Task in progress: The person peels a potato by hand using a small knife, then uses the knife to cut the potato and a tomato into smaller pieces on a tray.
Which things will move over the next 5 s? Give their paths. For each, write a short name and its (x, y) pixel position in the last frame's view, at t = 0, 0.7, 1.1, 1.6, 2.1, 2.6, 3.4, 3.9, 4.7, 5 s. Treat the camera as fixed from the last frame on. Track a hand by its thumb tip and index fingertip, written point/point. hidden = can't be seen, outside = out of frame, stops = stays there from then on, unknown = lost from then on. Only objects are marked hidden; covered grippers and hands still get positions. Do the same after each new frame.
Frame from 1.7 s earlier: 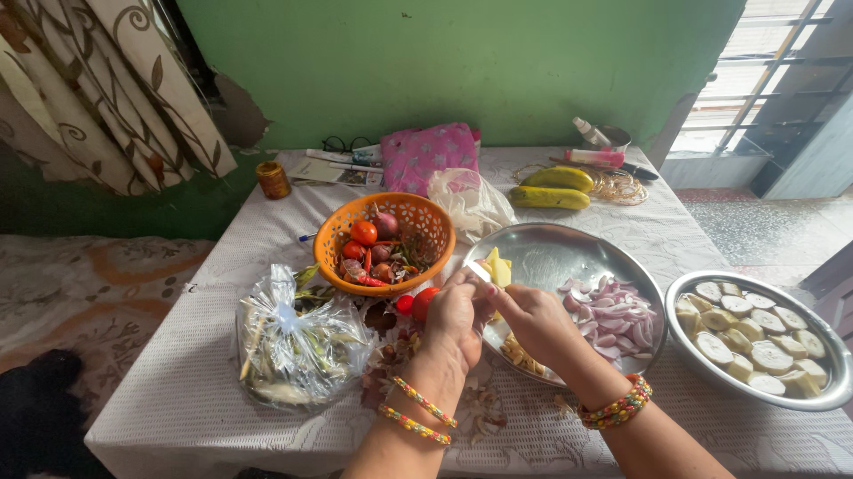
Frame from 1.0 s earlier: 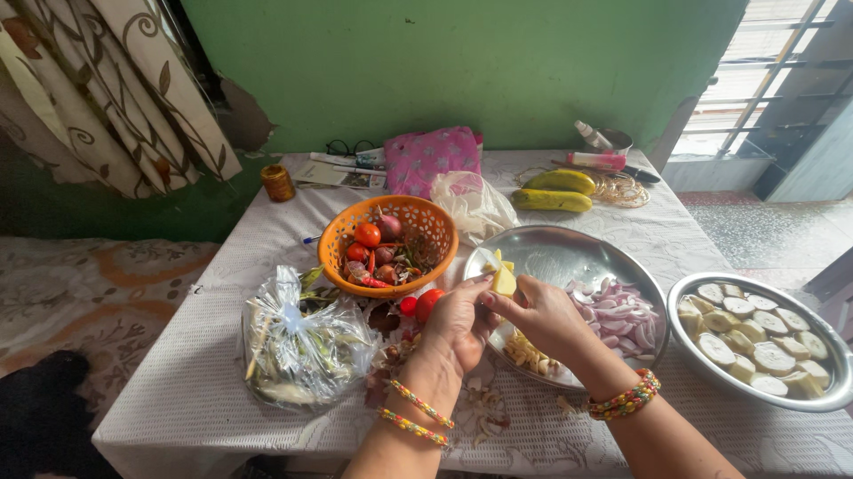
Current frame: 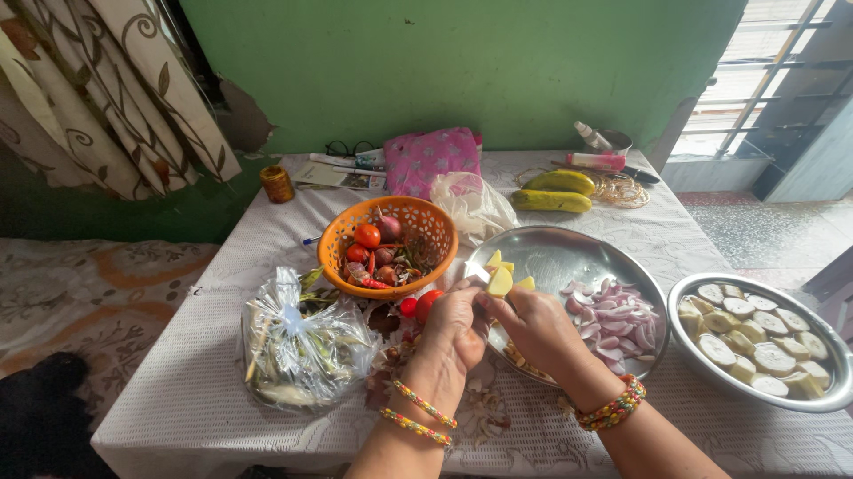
small knife with red handle: (478, 274) (479, 275) (481, 279) (515, 287) (519, 270) (504, 274) (484, 268) (512, 286) (531, 262) (535, 262)
peeled potato piece: (500, 282) (501, 283) (504, 280) (502, 282) (503, 275) (510, 279) (499, 293) (502, 311) (503, 299) (503, 299)
left hand: (483, 282)/(490, 272) (483, 289)/(489, 273) (485, 289)/(490, 270) (487, 279)/(498, 271) (488, 278)/(495, 270) (496, 285)/(507, 276) (489, 281)/(495, 274) (472, 289)/(477, 278) (438, 289)/(446, 284) (385, 288)/(392, 283)
right hand: (483, 301)/(510, 316) (487, 303)/(511, 315) (494, 298)/(496, 305) (491, 299)/(526, 305) (504, 291)/(538, 300) (501, 291)/(533, 304) (501, 276)/(511, 309) (509, 326)/(533, 316) (529, 290)/(537, 285) (525, 291)/(531, 295)

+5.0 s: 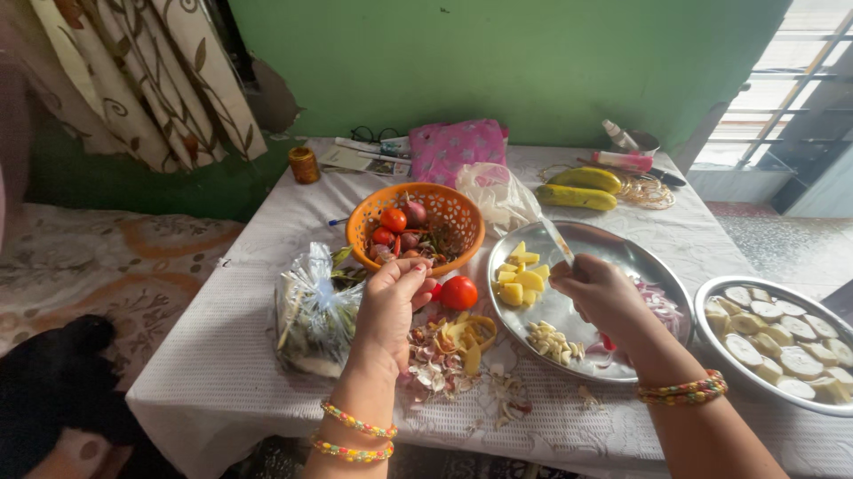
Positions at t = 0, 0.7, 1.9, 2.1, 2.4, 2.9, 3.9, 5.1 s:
small knife with red handle: (565, 253) (538, 277) (530, 314) (528, 310) (518, 300) (492, 279) (468, 287) (477, 289)
red tomato: (458, 293) (458, 293) (470, 294) (472, 294) (457, 293) (449, 302) (417, 321) (484, 324)
left hand: (421, 266)/(428, 263) (438, 288)/(436, 284) (487, 313)/(471, 275) (483, 309)/(466, 287) (456, 284)/(463, 274) (447, 295)/(456, 279) (404, 278)/(433, 297) (458, 293)/(487, 314)
right hand: (554, 280)/(559, 285) (522, 304)/(546, 321) (516, 338)/(536, 355) (515, 336)/(535, 354) (506, 325)/(520, 345) (479, 312)/(480, 308) (470, 304)/(483, 327) (470, 348)/(472, 324)

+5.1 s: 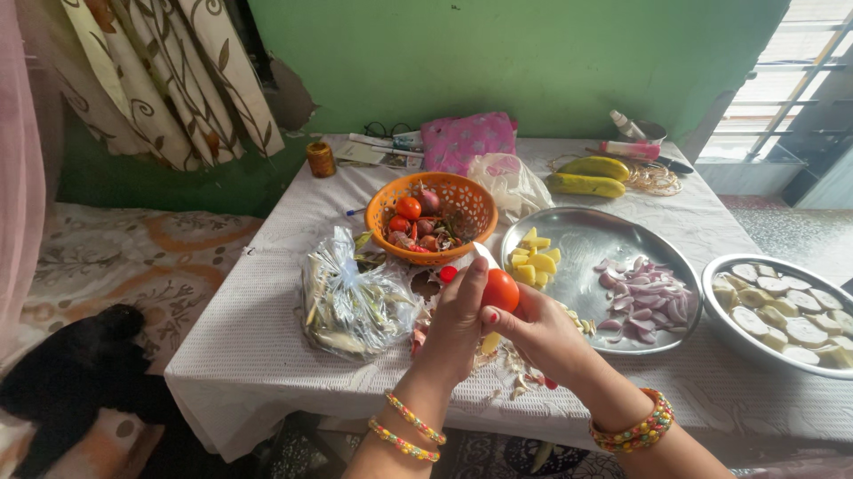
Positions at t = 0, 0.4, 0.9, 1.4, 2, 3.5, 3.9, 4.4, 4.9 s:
small knife with red handle: (489, 259) (491, 260) (551, 390) (556, 389) (560, 380) (645, 270) (727, 284) (714, 283) (713, 281)
red tomato: (497, 290) (502, 289) (505, 280) (499, 274) (507, 264) (541, 302) hidden hidden hidden
red tomato half: hidden hidden hidden hidden hidden (639, 268) (715, 262) (699, 267) (692, 266)
round steel tray: (601, 278) (601, 278) (601, 278) (601, 278) (601, 278) (601, 278) (594, 275) (573, 283) (569, 290)
left hand: (473, 262)/(500, 283) (476, 266)/(501, 278) (486, 260)/(495, 276) (479, 256)/(496, 269) (507, 271)/(501, 249) (538, 278)/(553, 272) (649, 354)/(638, 349) (545, 348)/(541, 343) (611, 368)/(608, 363)
right hand: (486, 311)/(485, 294) (494, 308)/(487, 311) (500, 298)/(492, 325) (508, 290)/(506, 332) (523, 285)/(513, 324) (671, 254)/(612, 268) (769, 250)/(691, 263) (740, 255)/(690, 272) (733, 256)/(681, 276)

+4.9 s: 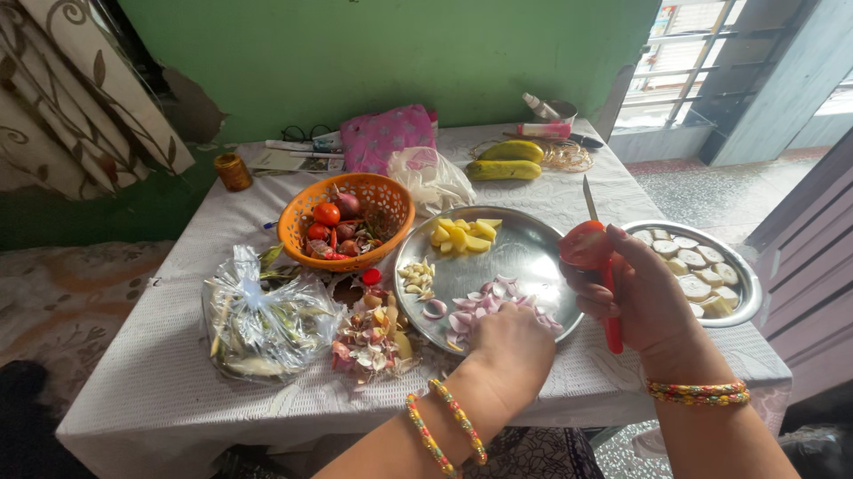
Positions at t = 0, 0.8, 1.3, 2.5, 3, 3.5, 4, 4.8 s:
small knife with red handle: (604, 259) (615, 263) (545, 263) (469, 291) (443, 296) (402, 305) (386, 310) (387, 296)
red tomato: hidden hidden hidden (456, 320) (435, 321) (411, 315) (396, 312) (332, 306)
red tomato half: (586, 246) (592, 251) (550, 280) (535, 287) stops
left hand: (531, 352)/(530, 348) (550, 353)/(547, 351) (441, 323)/(445, 321) (452, 293)/(461, 302) (431, 288)/(433, 300) (403, 291)/(413, 288) (381, 283)/(394, 293) (304, 284)/(333, 288)
right hand: (617, 233)/(577, 257) (597, 248)/(584, 256) (540, 298)/(556, 276) (461, 351)/(501, 320) (436, 345)/(474, 325) (405, 345)/(441, 333) (391, 337)/(401, 344) (392, 319)/(417, 327)

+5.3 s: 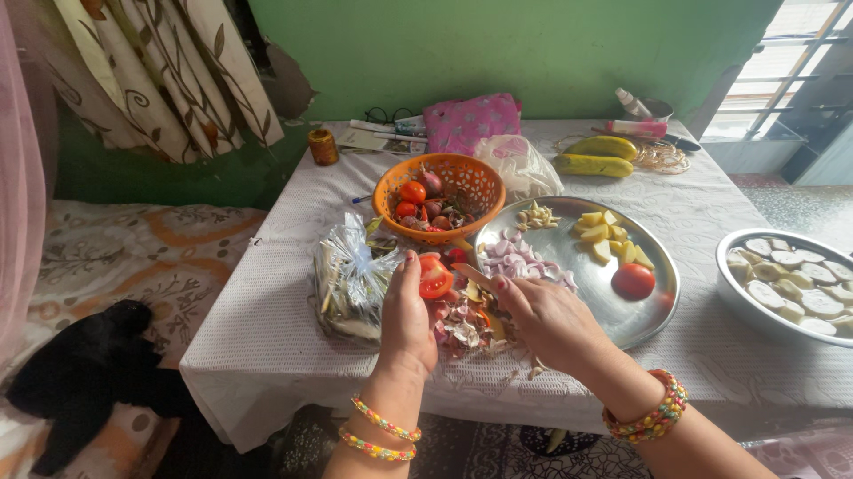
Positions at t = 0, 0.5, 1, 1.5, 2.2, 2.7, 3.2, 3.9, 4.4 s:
small knife with red handle: (481, 279) (502, 274) (534, 265) (570, 267) (594, 281) (583, 278) (606, 277) (571, 283) (603, 269)
red tomato: (433, 277) (467, 280) (515, 283) (563, 297) (591, 293) (596, 283) (603, 305) (602, 301) (604, 296)
left hand: (406, 256)/(432, 259) (443, 260)/(466, 260) (492, 271)/(513, 262) (543, 296)/(562, 283) (571, 287)/(585, 275) (582, 287)/(583, 269) (579, 292)/(600, 288) stops
right hand: (500, 281)/(509, 312) (486, 316)/(521, 311) (516, 310)/(546, 302) (561, 323)/(566, 313) (593, 313)/(574, 302) (598, 306)/(574, 295) (580, 331)/(613, 321) (581, 321)/(569, 314) (582, 322)/(599, 304)

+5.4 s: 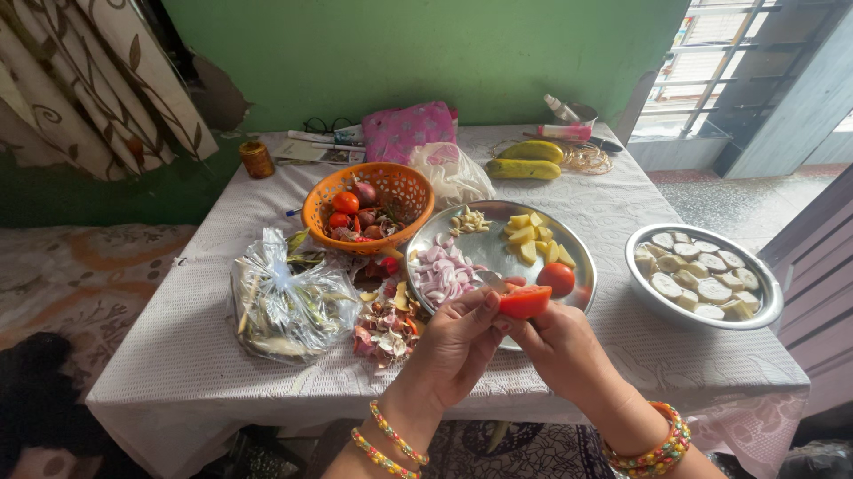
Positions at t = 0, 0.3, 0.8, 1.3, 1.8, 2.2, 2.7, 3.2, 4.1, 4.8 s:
small knife with red handle: (494, 283) (495, 280) (520, 275) (524, 280) (524, 282) stops
red tomato: (522, 301) (521, 296) (512, 304) (502, 302) (511, 318) (516, 324) (516, 318) (519, 318) (529, 312) (533, 306)
left hand: (489, 292)/(521, 285) (489, 289)/(518, 282) (495, 295)/(521, 285) (490, 282)/(504, 279) (507, 291)/(521, 299) (519, 295)/(533, 319) (518, 291)/(527, 300) (520, 295)/(527, 304) (517, 292)/(530, 298) (520, 284)/(529, 296)
right hand: (505, 320)/(506, 313) (505, 316)/(510, 308) (501, 335)/(536, 305) (504, 331)/(542, 321) (502, 345)/(546, 320) (509, 343)/(552, 322) (510, 347)/(554, 321) (514, 343)/(555, 322) (533, 326)/(556, 330) (521, 329)/(556, 329)

